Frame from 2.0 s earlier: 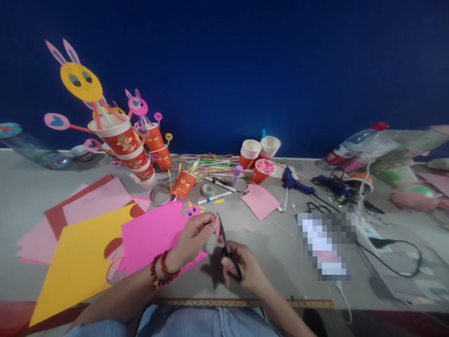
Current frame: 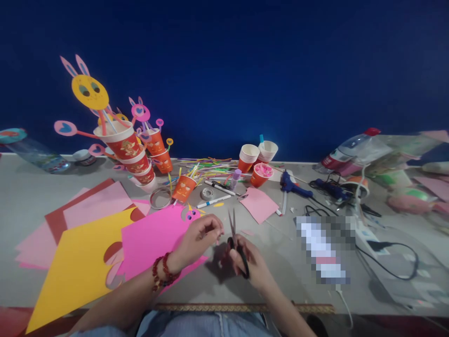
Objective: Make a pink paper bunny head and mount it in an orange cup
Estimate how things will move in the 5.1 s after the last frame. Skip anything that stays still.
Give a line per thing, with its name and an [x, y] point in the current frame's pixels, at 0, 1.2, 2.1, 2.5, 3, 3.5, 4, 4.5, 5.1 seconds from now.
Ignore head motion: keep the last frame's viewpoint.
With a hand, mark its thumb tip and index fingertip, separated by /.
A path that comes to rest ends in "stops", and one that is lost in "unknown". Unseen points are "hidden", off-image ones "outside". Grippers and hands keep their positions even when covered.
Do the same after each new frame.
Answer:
black-handled scissors: [235, 243] [241, 243] [249, 263] stops
small pink paper ear: [247, 233] [247, 233] [247, 233] [246, 231] [245, 229] [237, 225] [222, 228] stops
left hand: [222, 228]/[218, 237] [221, 226]/[219, 233] [222, 224]/[220, 229] [226, 230]/[227, 230] [225, 231]/[223, 231] [222, 233]/[223, 234] [221, 227]/[222, 227] [220, 227]/[222, 220] [220, 223]/[218, 229]
right hand: [229, 248]/[232, 251] [231, 250]/[238, 254] [257, 257]/[256, 250] [253, 234]/[251, 235] [248, 232]/[247, 231] [238, 226]/[241, 232] [225, 232]/[222, 234] [222, 230]/[228, 236] [223, 226]/[227, 232]

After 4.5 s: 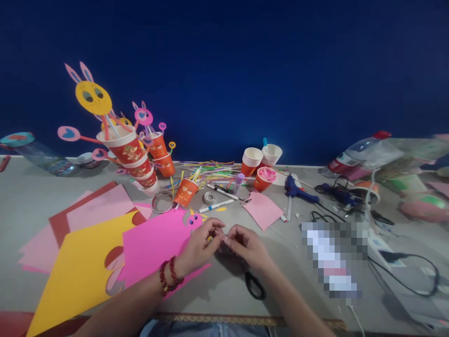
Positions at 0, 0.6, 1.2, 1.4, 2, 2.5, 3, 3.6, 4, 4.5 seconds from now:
black-handled scissors: [252, 280] [252, 280] [252, 280] [252, 280] [252, 280] [252, 280] [252, 280] [252, 280] [255, 265] [255, 274]
small pink paper ear: [221, 235] [222, 234] [224, 234] [223, 233] [223, 231] [222, 232] [220, 233] [219, 238] [223, 244] [225, 255]
small pink paper ear: [223, 236] [223, 234] [226, 234] [226, 233] [224, 231] [223, 232] [222, 233] [219, 238] [224, 244] [226, 255]
left hand: [222, 234]/[224, 227] [222, 230]/[220, 237] [224, 230]/[220, 237] [224, 229]/[219, 236] [224, 230]/[220, 235] [223, 229]/[219, 237] [223, 230]/[219, 236] [221, 230]/[218, 237] [224, 238]/[220, 243] [229, 251]/[223, 254]
right hand: [224, 238]/[231, 244] [226, 234]/[229, 239] [227, 233]/[231, 239] [227, 232]/[230, 239] [225, 234]/[229, 240] [224, 235]/[229, 241] [223, 235]/[228, 241] [251, 250]/[255, 254] [266, 277]/[264, 275] [256, 288]/[264, 282]

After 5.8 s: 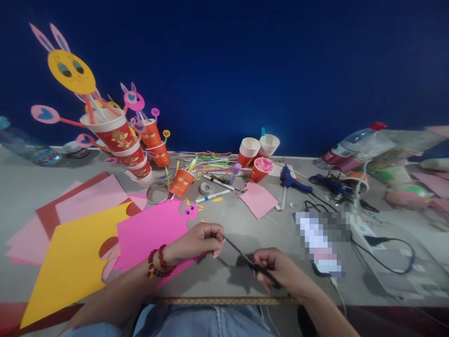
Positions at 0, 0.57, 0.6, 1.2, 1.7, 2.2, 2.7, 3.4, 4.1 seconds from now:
black-handled scissors: [253, 265] [253, 257] [254, 255] [237, 225] [242, 223] [245, 223] [233, 248] [235, 251] [256, 233]
small pink paper ear: [219, 248] [219, 246] [219, 246] [221, 230] [224, 236] [223, 233] stops
small pink paper ear: [220, 248] [220, 246] [220, 246] [222, 230] [225, 236] [224, 233] stops
left hand: [221, 246]/[218, 246] [225, 242]/[218, 243] [225, 241]/[219, 242] [223, 228]/[218, 234] [227, 234]/[219, 238] [224, 230]/[219, 237] [223, 228]/[218, 235] [224, 230]/[218, 236] [226, 228]/[221, 235]
right hand: [250, 278]/[263, 274] [251, 268]/[262, 268] [251, 266]/[260, 266] [221, 235]/[231, 234] [225, 236]/[236, 232] [227, 235]/[235, 233] [233, 260]/[237, 261] [231, 261]/[244, 262] [256, 241]/[263, 240]

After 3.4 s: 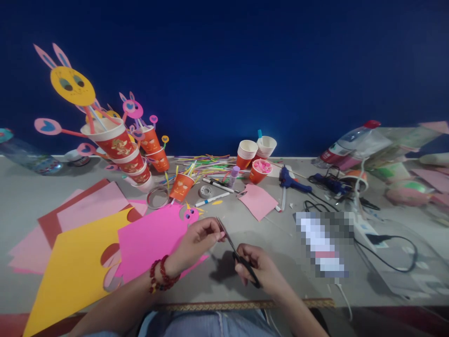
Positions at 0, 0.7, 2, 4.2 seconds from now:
black-handled scissors: [236, 254] [256, 234] [257, 228] [257, 228]
small pink paper ear: [222, 235] [224, 234] [232, 239] [231, 243]
left hand: [224, 233]/[218, 239] [226, 231]/[221, 238] [222, 241]/[224, 246] [197, 242]/[204, 246]
right hand: [231, 264]/[245, 265] [256, 243]/[264, 242] [239, 241]/[237, 250] unknown

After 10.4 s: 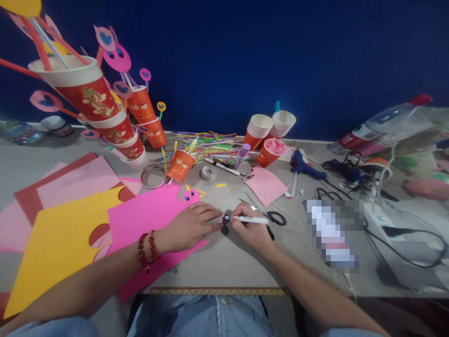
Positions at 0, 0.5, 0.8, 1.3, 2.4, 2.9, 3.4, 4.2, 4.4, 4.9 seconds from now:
white marker with blue tip: [248, 219] [247, 220] [248, 220] [248, 221] [249, 221] [247, 220] [251, 221] [265, 218] [265, 219] [260, 220]
left hand: [210, 231]/[226, 225] [210, 232]/[226, 225] [210, 232]/[226, 225] [210, 231]/[226, 225] [208, 230]/[226, 225] [208, 231]/[226, 225] [208, 230]/[226, 225] [215, 232]/[228, 228] [221, 231]/[233, 228] [220, 229]/[236, 225]
right hand: [233, 217]/[235, 222] [234, 218]/[236, 223] [234, 219]/[237, 223] [234, 221]/[237, 225] [235, 223]/[240, 228] [234, 219]/[236, 224] [236, 220]/[239, 225] [250, 215]/[252, 219] [250, 218]/[252, 223] [246, 218]/[248, 223]

